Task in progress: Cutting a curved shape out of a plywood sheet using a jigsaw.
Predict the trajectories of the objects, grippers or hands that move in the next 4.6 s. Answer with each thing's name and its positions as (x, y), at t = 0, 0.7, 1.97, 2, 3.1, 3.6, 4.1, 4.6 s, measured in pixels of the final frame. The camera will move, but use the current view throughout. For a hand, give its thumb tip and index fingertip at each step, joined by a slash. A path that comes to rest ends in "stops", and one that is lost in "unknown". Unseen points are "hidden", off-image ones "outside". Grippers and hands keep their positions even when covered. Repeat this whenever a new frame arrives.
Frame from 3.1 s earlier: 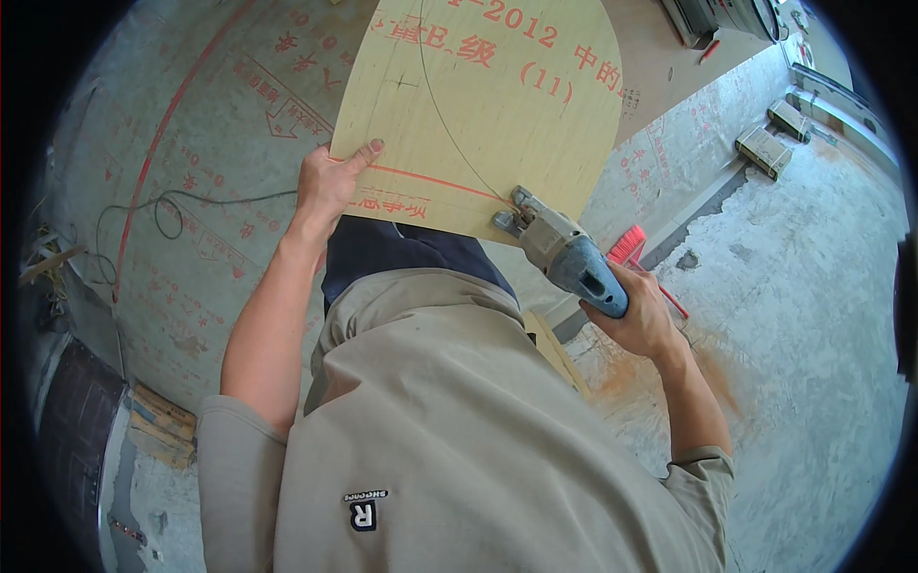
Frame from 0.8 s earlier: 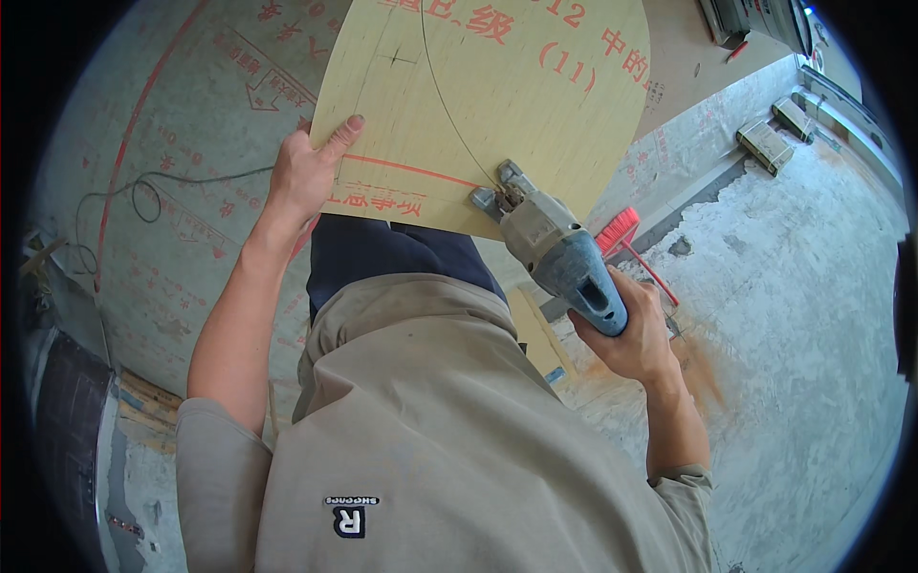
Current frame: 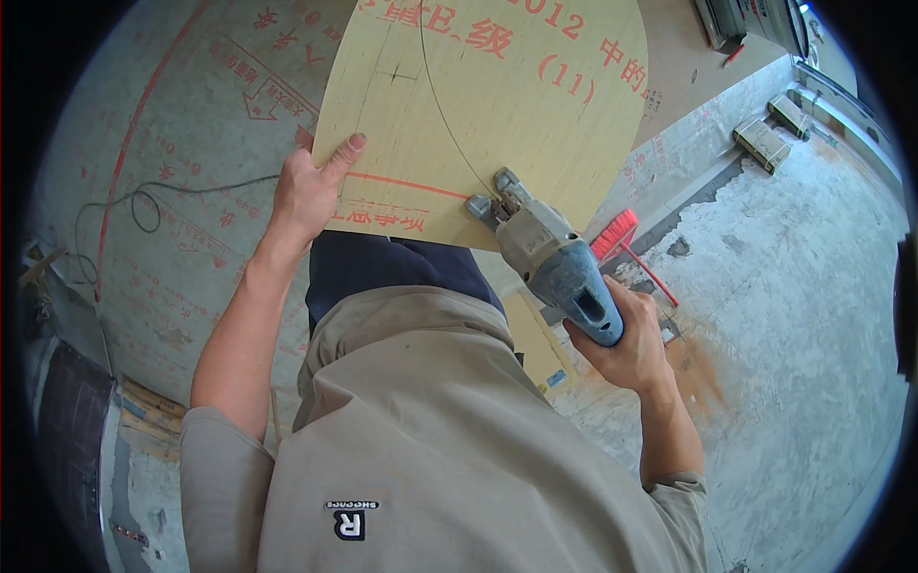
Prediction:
blue and grey jigsaw: (554, 261) (550, 257) (547, 257) (546, 256) (541, 256) stops
left hand: (363, 134)/(354, 142) (365, 133)/(358, 146) (369, 156)/(366, 160) stops

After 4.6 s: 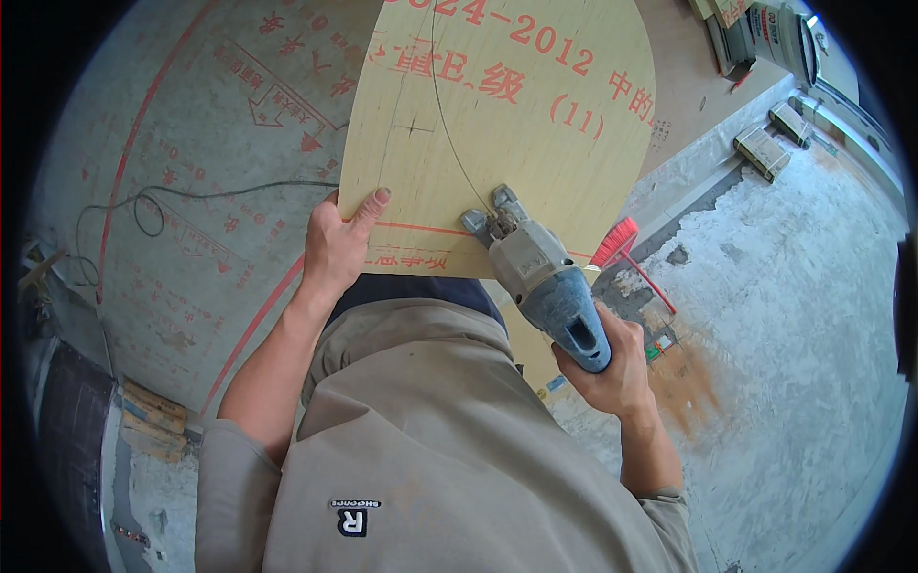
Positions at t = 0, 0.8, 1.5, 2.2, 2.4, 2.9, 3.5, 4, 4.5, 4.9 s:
left hand: (386, 188)/(375, 192) (388, 190)/(376, 191) (390, 192)/(380, 193) (394, 196)/(384, 195) (395, 197)/(385, 196) (392, 183)/(397, 180) (417, 201)/(408, 181) (417, 202)/(408, 185) stops

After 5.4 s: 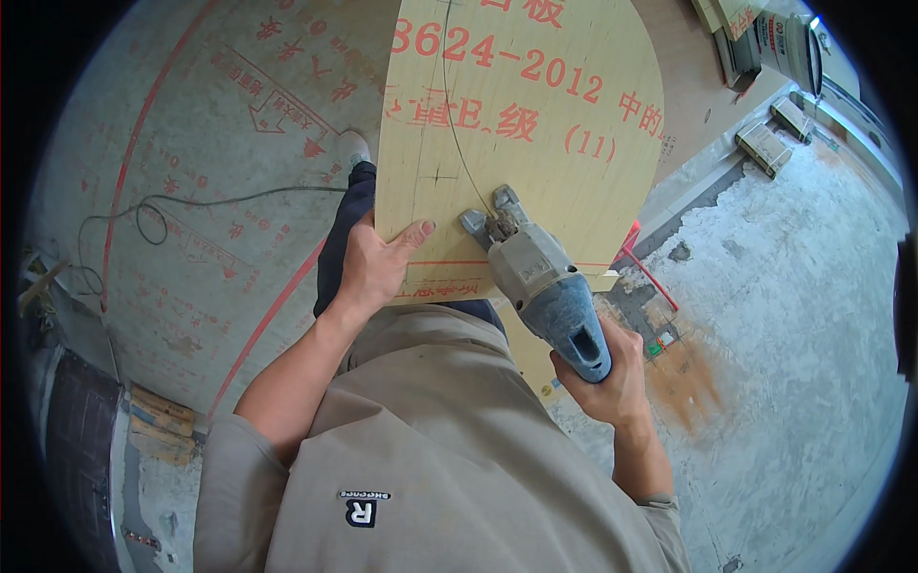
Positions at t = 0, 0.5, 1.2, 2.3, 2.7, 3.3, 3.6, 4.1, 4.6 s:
left hand: (431, 223)/(420, 202) (433, 224)/(422, 202) (435, 231)/(423, 210) (446, 243)/(434, 229) (448, 249)/(437, 235) (448, 256)/(440, 245) (444, 250)/(437, 242) (442, 227)/(446, 217) (445, 230)/(449, 222)

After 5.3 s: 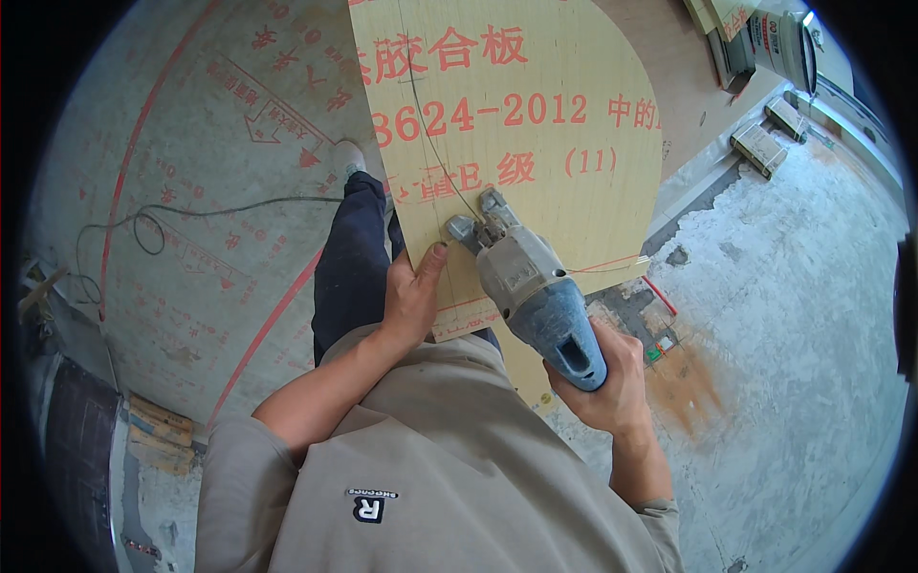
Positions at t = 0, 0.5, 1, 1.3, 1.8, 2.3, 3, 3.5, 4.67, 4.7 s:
blue and grey jigsaw: (532, 286) (530, 284) (527, 280) (527, 280) (537, 286) (525, 278) (520, 276) stops
left hand: (439, 244)/(445, 236) (442, 244)/(444, 238) (441, 244)/(447, 241) (450, 249)/(452, 242) (464, 256)/(455, 238) (460, 254)/(457, 242) (461, 259)/(458, 245) stops
right hand: (553, 361)/(570, 351) (551, 359)/(567, 350) (551, 357)/(567, 346) (550, 356)/(563, 342) (560, 359)/(567, 342) (548, 356)/(556, 336) stops

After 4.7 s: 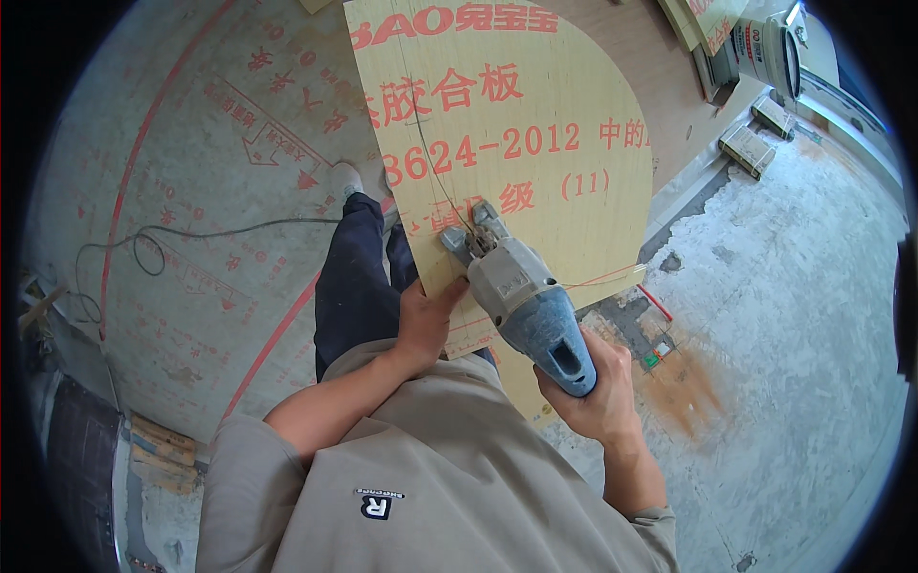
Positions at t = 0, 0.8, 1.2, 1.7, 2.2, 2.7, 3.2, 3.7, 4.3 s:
blue and grey jigsaw: (522, 294) (529, 285) (525, 282) (519, 278) (521, 277) (514, 275) (510, 270) (505, 267) (502, 263)
left hand: (462, 282)/(461, 273) (484, 284)/(488, 281) (485, 287)/(488, 288) (484, 296)/(484, 287) (475, 290)/(481, 276) (471, 293)/(478, 282) stops
right hand: (542, 368)/(554, 354) (554, 357)/(567, 345) (552, 356)/(564, 342) (546, 353)/(559, 339) (545, 354)/(558, 339) (540, 357)/(555, 341) (535, 352)/(552, 338) (528, 349)/(544, 332) (523, 345)/(542, 331)

